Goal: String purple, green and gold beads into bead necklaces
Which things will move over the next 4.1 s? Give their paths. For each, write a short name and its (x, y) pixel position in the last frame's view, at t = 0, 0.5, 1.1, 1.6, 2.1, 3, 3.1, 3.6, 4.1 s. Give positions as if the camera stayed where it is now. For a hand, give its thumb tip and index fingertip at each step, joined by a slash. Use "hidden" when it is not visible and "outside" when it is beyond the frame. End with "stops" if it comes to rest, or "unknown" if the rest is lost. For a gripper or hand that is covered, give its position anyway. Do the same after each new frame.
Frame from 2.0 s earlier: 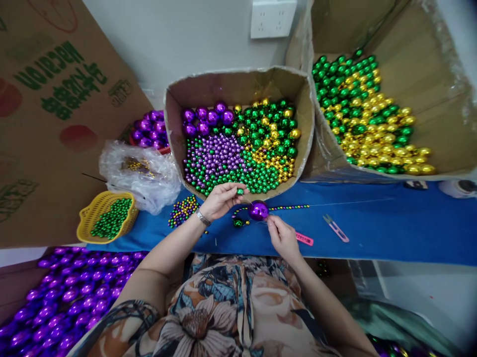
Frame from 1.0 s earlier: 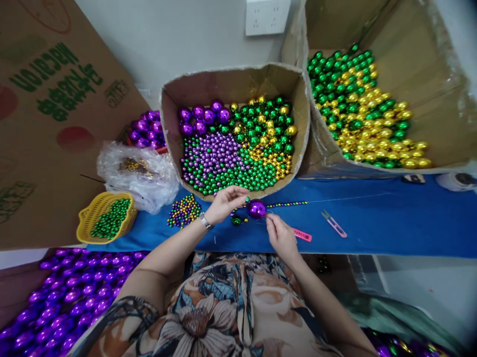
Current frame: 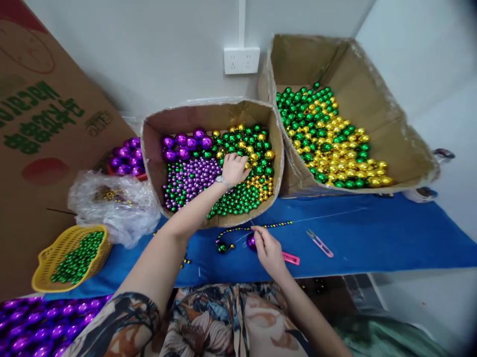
long beading needle: (250, 219) (241, 220) (237, 223) (240, 230) (239, 234) (233, 220) (237, 219) stops
large gold bead: (247, 165) (218, 206) (217, 209) (223, 221) (222, 224) (241, 229) (248, 230) stops
small light purple bead: hidden hidden hidden hidden hidden hidden hidden (227, 190) (223, 207)
left hand: (251, 171)/(250, 161) (215, 202)/(224, 198) (216, 207)/(220, 201) (229, 225)/(226, 214) (228, 230)/(224, 217) (226, 217)/(234, 207) (227, 200)/(233, 196) (231, 196)/(232, 193) (223, 208)/(226, 205)
right hand: (257, 234)/(251, 229) (257, 240)/(250, 234) (256, 243)/(249, 236) (252, 244)/(246, 239) (251, 246)/(244, 242) (254, 244)/(247, 239) stops

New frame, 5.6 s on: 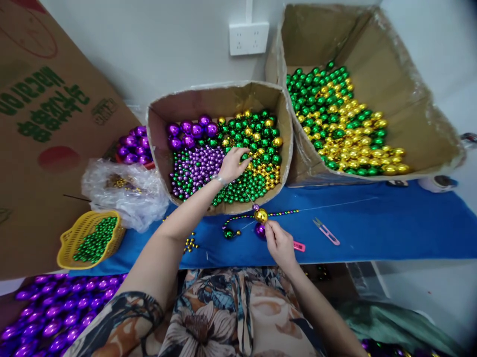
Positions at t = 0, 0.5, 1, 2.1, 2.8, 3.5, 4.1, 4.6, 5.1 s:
long beading needle: (252, 201) (243, 200) (245, 207) hidden (251, 216) (250, 206) (248, 197) (244, 200) (252, 224)
large gold bead: (261, 216) (257, 217) (254, 217) (259, 224) (257, 225) (273, 222) (266, 224) (264, 225) (260, 231)
small light purple bead: (256, 207) (249, 208) (247, 210) (254, 220) (252, 218) (270, 214) (262, 216) (258, 218) (253, 225)
large green bead: hidden (231, 189) (234, 200) (234, 214) (236, 211) (268, 203) (255, 207) (249, 210) (243, 218)
small gold bead: hidden hidden hidden hidden hidden hidden (244, 191) (237, 194) (236, 209)
left hand: (249, 160)/(252, 153) (234, 189)/(234, 181) (239, 202)/(240, 192) (249, 224)/(242, 202) (247, 217)/(241, 199) (274, 185)/(276, 190) (244, 190)/(247, 187) (236, 194)/(240, 189) (236, 210)/(240, 205)
right hand: (268, 227)/(263, 228) (263, 228)/(258, 227) (260, 227)/(257, 223) (264, 231)/(261, 229) (262, 236)/(260, 230) (277, 232)/(280, 221) (272, 234)/(273, 221) (270, 236)/(269, 222) (269, 243)/(265, 229)

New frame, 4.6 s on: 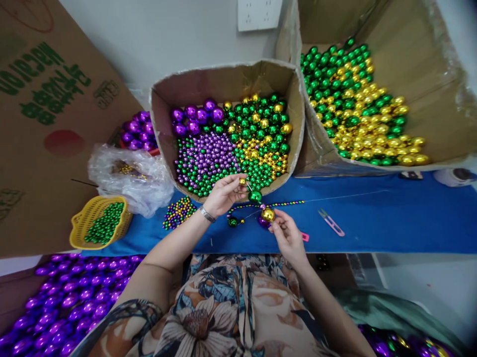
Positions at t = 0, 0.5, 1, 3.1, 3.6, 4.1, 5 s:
long beading needle: (249, 188) (256, 212) hidden hidden hidden hidden (261, 189)
large purple bead: (264, 220) (264, 220) (274, 229) (221, 225) (207, 223) (206, 222) (204, 219)
large gold bead: (268, 214) (264, 220) (262, 244) hidden hidden (220, 223) (220, 223)
small light purple bead: (263, 206) (258, 213) hidden hidden (242, 223) stops
large green bead: (256, 197) (249, 205) hidden (263, 236) (253, 224) stops
small gold bead: (242, 181) (242, 198) hidden (265, 231) stops
large purple bead: (218, 115) (218, 115) (218, 115) (218, 115) (218, 115) (218, 115) (228, 164)
left hand: (242, 181)/(246, 177) (241, 197)/(246, 192) (262, 238)/(263, 235) (249, 245)/(257, 234) (234, 240)/(236, 230) (237, 204)/(235, 197) (223, 162)/(229, 153)
right hand: (274, 225)/(274, 211) (274, 231)/(270, 217) (277, 239)/(269, 227) unknown

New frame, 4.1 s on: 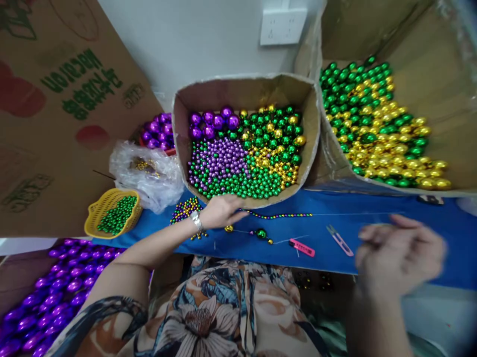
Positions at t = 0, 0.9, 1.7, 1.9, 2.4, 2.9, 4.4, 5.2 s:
long beading needle: hidden (271, 198) (265, 206) (265, 206) (265, 215) (267, 221) (254, 201) (274, 214)
large purple bead: (233, 122) (241, 170) (236, 188) (237, 189) (251, 204) (256, 214) (265, 212) (273, 226)
small green bead: hidden hidden hidden hidden hidden hidden (246, 193) (268, 221)
left hand: (245, 210)/(243, 203) (237, 168)/(243, 159) (231, 183)/(241, 177) (233, 186)/(242, 178) (251, 210)/(253, 193) (254, 221)/(259, 200) (246, 193)/(243, 190) (267, 217)/(267, 215)
right hand: (382, 226)/(374, 215) (282, 218)/(276, 209) (283, 223)/(276, 215) (284, 224)/(277, 216) (275, 226)/(267, 220) (270, 228)/(264, 224) (277, 227)/(271, 222) (285, 231)/(281, 225)

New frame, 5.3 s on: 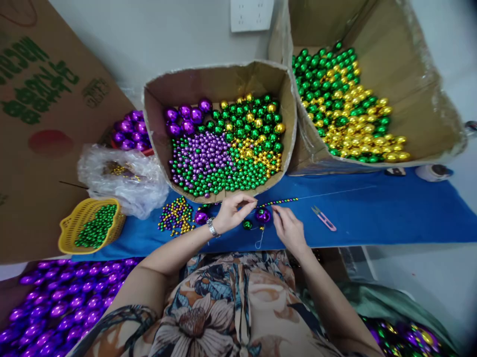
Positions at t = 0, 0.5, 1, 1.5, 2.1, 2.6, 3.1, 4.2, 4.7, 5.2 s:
long beading needle: (265, 205) (264, 198) (256, 195) (275, 195) (290, 192) (276, 194) (279, 190) (258, 205) (258, 194) (261, 193)
large gold bead: hidden hidden (239, 173) (248, 196) (328, 271) hidden hidden hidden hidden hidden
large gold bead: hidden hidden hidden hidden hidden hidden (273, 138) (248, 194) (267, 205) (269, 206)
left hand: (256, 205)/(258, 204) (259, 161)/(258, 150) (242, 176)/(242, 165) (251, 208)/(251, 188) (323, 292)/(330, 275) (273, 147)/(271, 145) (280, 140)/(280, 133) (254, 198)/(251, 183) (258, 173)/(259, 168) (258, 167)/(259, 166)
right hand: (274, 216)/(269, 207) (270, 210)/(263, 206) (269, 213)/(263, 208) (280, 208)/(273, 205) (304, 207)/(292, 207) (286, 212)/(277, 211) (288, 211)/(279, 207) (268, 219)/(260, 215) (273, 218)/(266, 215) (276, 217)/(269, 215)

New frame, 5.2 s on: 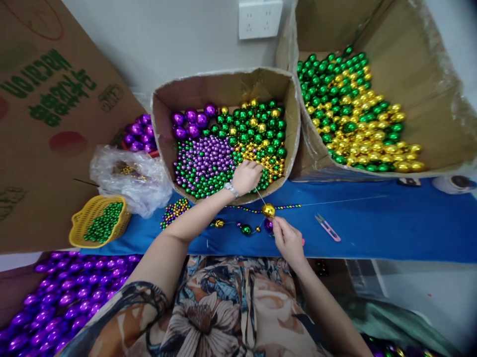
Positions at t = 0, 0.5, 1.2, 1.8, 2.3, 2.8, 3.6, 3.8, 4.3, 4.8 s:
long beading needle: (261, 197) (256, 197) (252, 196) (258, 192) (266, 188) (262, 188) (253, 198) (253, 200) hidden hidden
small light purple bead: hidden hidden (245, 187) (262, 198) (269, 196) (267, 197) (256, 202) (256, 203) (259, 203) (263, 204)
large green bead: hidden hidden hidden hidden (267, 154) (248, 176) (246, 192) (246, 193) (250, 198) (257, 195)
left hand: (259, 172)/(261, 170) (234, 171)/(238, 172) (245, 183)/(247, 180) (262, 160)/(262, 154) (268, 159)/(271, 150) (251, 180)/(253, 168) (249, 199)/(253, 184) (252, 199)/(252, 185) (257, 206)/(252, 192) (246, 156)/(249, 158)
right hand: (275, 223)/(268, 221) (269, 222)/(263, 219) (268, 221)/(262, 217) (271, 218)/(266, 216) (276, 216)/(270, 211) (277, 219)/(272, 212) (272, 221)/(267, 215) (271, 222)/(266, 213) (269, 223)/(269, 211) (273, 222)/(276, 210)

